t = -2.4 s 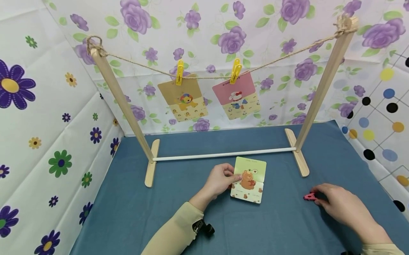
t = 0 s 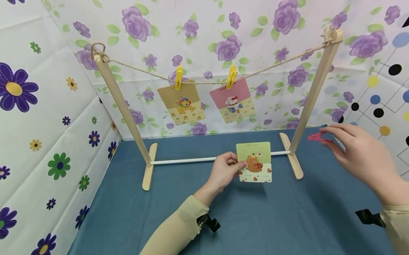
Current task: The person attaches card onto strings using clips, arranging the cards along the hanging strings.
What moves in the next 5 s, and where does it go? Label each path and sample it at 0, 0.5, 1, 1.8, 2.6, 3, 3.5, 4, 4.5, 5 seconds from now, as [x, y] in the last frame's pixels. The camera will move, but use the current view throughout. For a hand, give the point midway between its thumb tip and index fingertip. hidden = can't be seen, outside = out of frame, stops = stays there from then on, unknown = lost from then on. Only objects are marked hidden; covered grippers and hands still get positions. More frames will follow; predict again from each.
green bear card: [254, 162] [261, 152] [265, 142] [271, 117] [274, 103] [278, 98] stops
red clothespin: [316, 137] [317, 116] [314, 105] [310, 78] [303, 59] [295, 55] [293, 57] [294, 63] [293, 69] [293, 71]
left hand: [242, 162] [245, 153] [249, 144] [255, 121] [258, 107] [262, 103] stops
right hand: [318, 138] [320, 119] [317, 109] [316, 74] [307, 52] [298, 47] [295, 52] [297, 59] [296, 65] [294, 68]

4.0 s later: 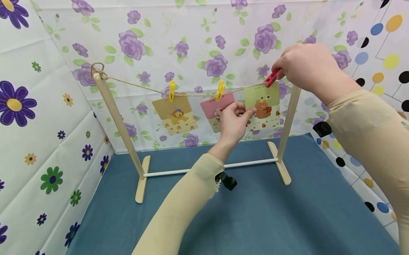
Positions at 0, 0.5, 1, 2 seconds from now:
right hand: [274, 74] [273, 79] [272, 82] [267, 80]

